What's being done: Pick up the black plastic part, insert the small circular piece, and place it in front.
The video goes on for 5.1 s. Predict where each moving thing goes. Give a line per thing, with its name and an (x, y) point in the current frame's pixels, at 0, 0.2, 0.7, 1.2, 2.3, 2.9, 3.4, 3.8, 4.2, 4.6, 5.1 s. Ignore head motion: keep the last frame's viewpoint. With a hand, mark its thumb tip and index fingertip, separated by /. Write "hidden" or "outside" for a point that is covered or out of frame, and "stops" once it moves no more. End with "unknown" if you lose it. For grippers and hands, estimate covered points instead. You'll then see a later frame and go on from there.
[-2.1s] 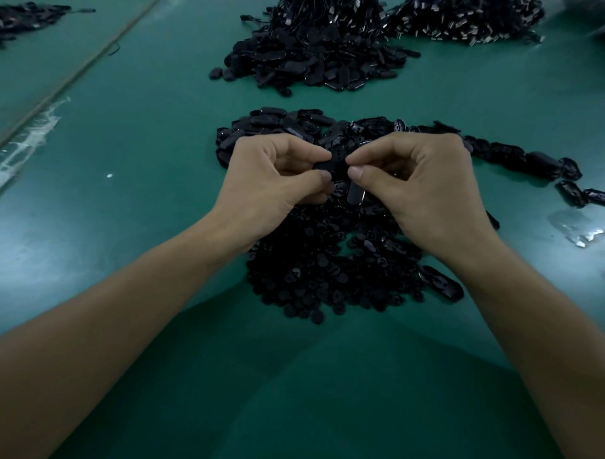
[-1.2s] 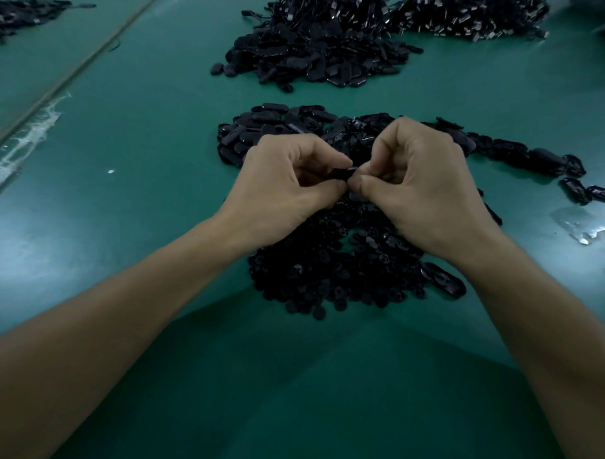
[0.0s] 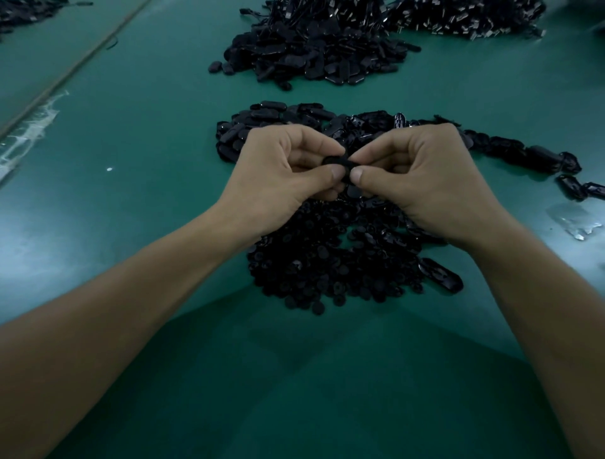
black oval plastic part: (338, 164) (336, 166) (336, 169) (268, 136) hidden hidden hidden hidden hidden hidden hidden
black oval plastic part: (441, 274) (441, 274) (441, 274) (441, 274) (441, 274) (441, 274) (441, 274) (447, 255) (435, 239) (440, 242) hidden
black oval plastic part: hidden hidden hidden (432, 234) (426, 220) (424, 228) (427, 230) hidden hidden hidden hidden
left hand: (339, 174)/(340, 157) (341, 178)/(339, 159) (341, 178)/(337, 165) (262, 141)/(263, 125) (271, 139)/(275, 133) stops
right hand: (349, 173)/(350, 165) (347, 174)/(348, 169) (347, 179)/(342, 173) (407, 227)/(411, 206) (426, 230)/(423, 203) (404, 224)/(412, 234) (439, 267)/(429, 236) (427, 266)/(436, 235) (429, 260)/(434, 231) (437, 268)/(445, 235) (434, 230)/(427, 219)

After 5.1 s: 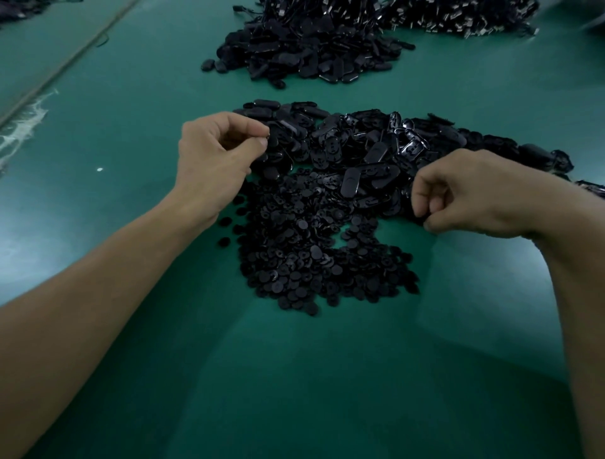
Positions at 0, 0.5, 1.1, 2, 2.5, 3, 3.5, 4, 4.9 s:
black oval plastic part: hidden (420, 198) (370, 182) (337, 150) (313, 145) (312, 157) (320, 171) (333, 169) (335, 165)
small black circular piece: hidden hidden hidden hidden hidden hidden (328, 188) (341, 162) hidden
left hand: (263, 137)/(267, 132) (263, 135)/(267, 131) (309, 144)/(313, 135) (315, 157)/(317, 149) (299, 145)/(305, 131) (300, 155)/(306, 145) (313, 174)/(317, 162) (321, 174)/(326, 163) (333, 176)/(334, 158)
right hand: (428, 228)/(421, 218) (411, 204)/(411, 199) (372, 194)/(372, 179) (358, 155)/(371, 147) (330, 220)/(330, 212) (337, 208)/(327, 194) (334, 187)/(322, 184) (347, 160)/(332, 155) (341, 169)/(353, 149)

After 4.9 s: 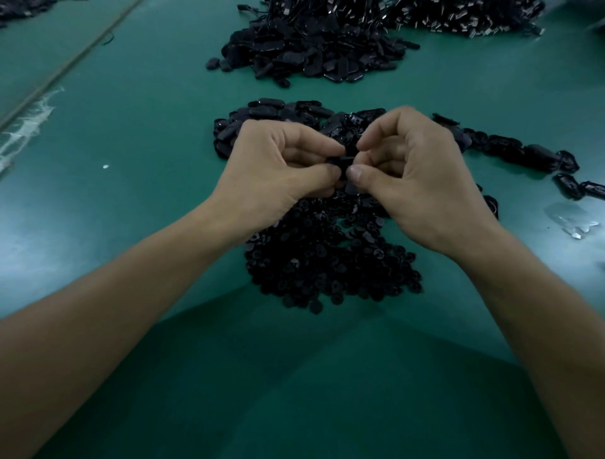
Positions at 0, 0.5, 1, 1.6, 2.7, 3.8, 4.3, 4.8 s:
black oval plastic part: (341, 164) (339, 171) (335, 170) (333, 166) (342, 153) (341, 157) (334, 148) (342, 147)
left hand: (338, 175)/(340, 157) (333, 184)/(347, 163) (334, 178)/(349, 156) (324, 174)/(339, 157) (337, 161)/(339, 143) (335, 171)/(343, 146) (324, 155)/(324, 139) (336, 156)/(338, 135)
right hand: (347, 167)/(359, 148) (341, 175)/(366, 166) (342, 174)/(367, 171) (343, 178)/(347, 179) (352, 148)/(378, 143) (348, 159)/(364, 151) (363, 146)/(358, 137) (355, 145)/(355, 139)

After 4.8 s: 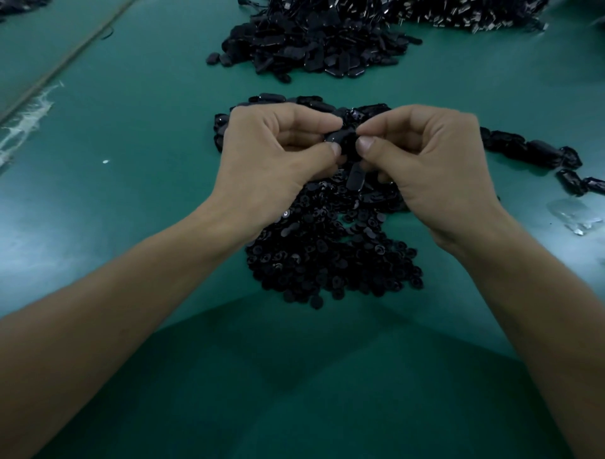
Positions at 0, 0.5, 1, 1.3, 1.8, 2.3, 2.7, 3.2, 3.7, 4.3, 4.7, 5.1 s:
black oval plastic part: (343, 142) (339, 149) (334, 150) (327, 156) (333, 156) (329, 157) (323, 157) (249, 124) hidden hidden hidden hidden
black oval plastic part: hidden hidden hidden hidden hidden hidden hidden (411, 149) (422, 131) (344, 157) (347, 152) (319, 144)
left hand: (337, 151)/(340, 130) (338, 160)/(345, 137) (339, 159)/(342, 133) (333, 165)/(337, 147) (332, 166)/(331, 144) (331, 168)/(330, 149) (323, 164)/(320, 145) (246, 134)/(239, 114) (261, 128)/(260, 112) (335, 153)/(338, 144) (332, 155)/(336, 148) (331, 146)/(328, 130)
right hand: (357, 140)/(356, 133) (352, 147)/(346, 140) (350, 157)/(354, 154) (341, 162)/(337, 154) (341, 165)/(344, 160) (337, 165)/(343, 165) (344, 155)/(338, 153) (404, 152)/(400, 141) (439, 131)/(437, 116) (351, 159)/(356, 135) (355, 152)/(359, 140) (347, 168)/(351, 157)

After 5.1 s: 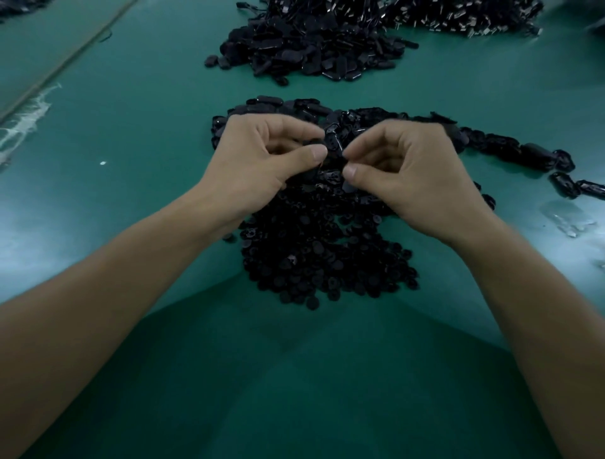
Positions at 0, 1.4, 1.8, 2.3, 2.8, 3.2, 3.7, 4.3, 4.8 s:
black oval plastic part: (315, 147) (332, 154) (336, 144) (342, 148) (341, 158) (333, 162) (320, 160) (328, 154) (330, 162)
left hand: (327, 148)/(324, 132) (325, 161)/(321, 145) (328, 155)/(325, 138) (336, 162)/(335, 140) (336, 167)/(342, 145) (327, 170)/(339, 151) (321, 165)/(320, 148) (332, 166)/(329, 141) (331, 170)/(329, 150)
right hand: (343, 170)/(346, 159) (354, 151)/(343, 140) (354, 153)/(355, 140) (354, 155)/(374, 143) (353, 159)/(369, 155) (348, 167)/(360, 169) (324, 173)/(335, 166) (342, 161)/(336, 149) (341, 165)/(340, 156)

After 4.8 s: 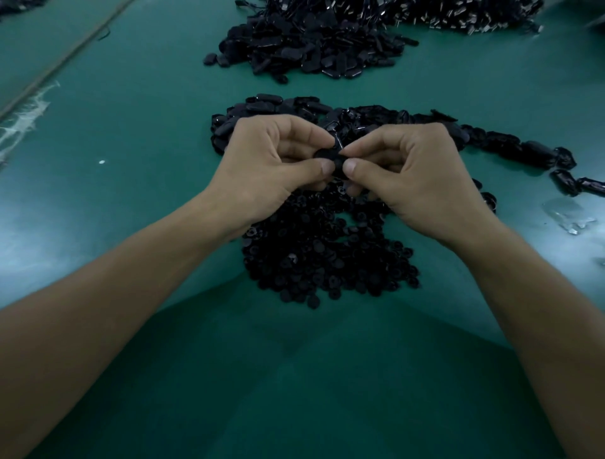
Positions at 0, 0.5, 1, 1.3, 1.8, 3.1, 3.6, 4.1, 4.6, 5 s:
black oval plastic part: (331, 160) (326, 150) (334, 147) (333, 148) (336, 149) (332, 165) (331, 166) (301, 135) (253, 128) hidden
black oval plastic part: hidden hidden hidden hidden hidden hidden hidden hidden (431, 164) (448, 145)
left hand: (331, 169)/(329, 149) (332, 159)/(318, 141) (334, 160)/(323, 136) (336, 161)/(333, 135) (333, 164)/(335, 142) (336, 173)/(331, 145) (336, 175)/(333, 153) (296, 142)/(291, 126) (252, 128)/(247, 122) (261, 127)/(253, 118)
right hand: (342, 163)/(341, 154) (337, 158)/(336, 150) (347, 150)/(351, 141) (346, 149)/(345, 142) (341, 155)/(358, 154) (340, 173)/(340, 163) (341, 169)/(343, 167) (395, 130)/(381, 113) (420, 166)/(427, 163) (429, 151)/(431, 140)

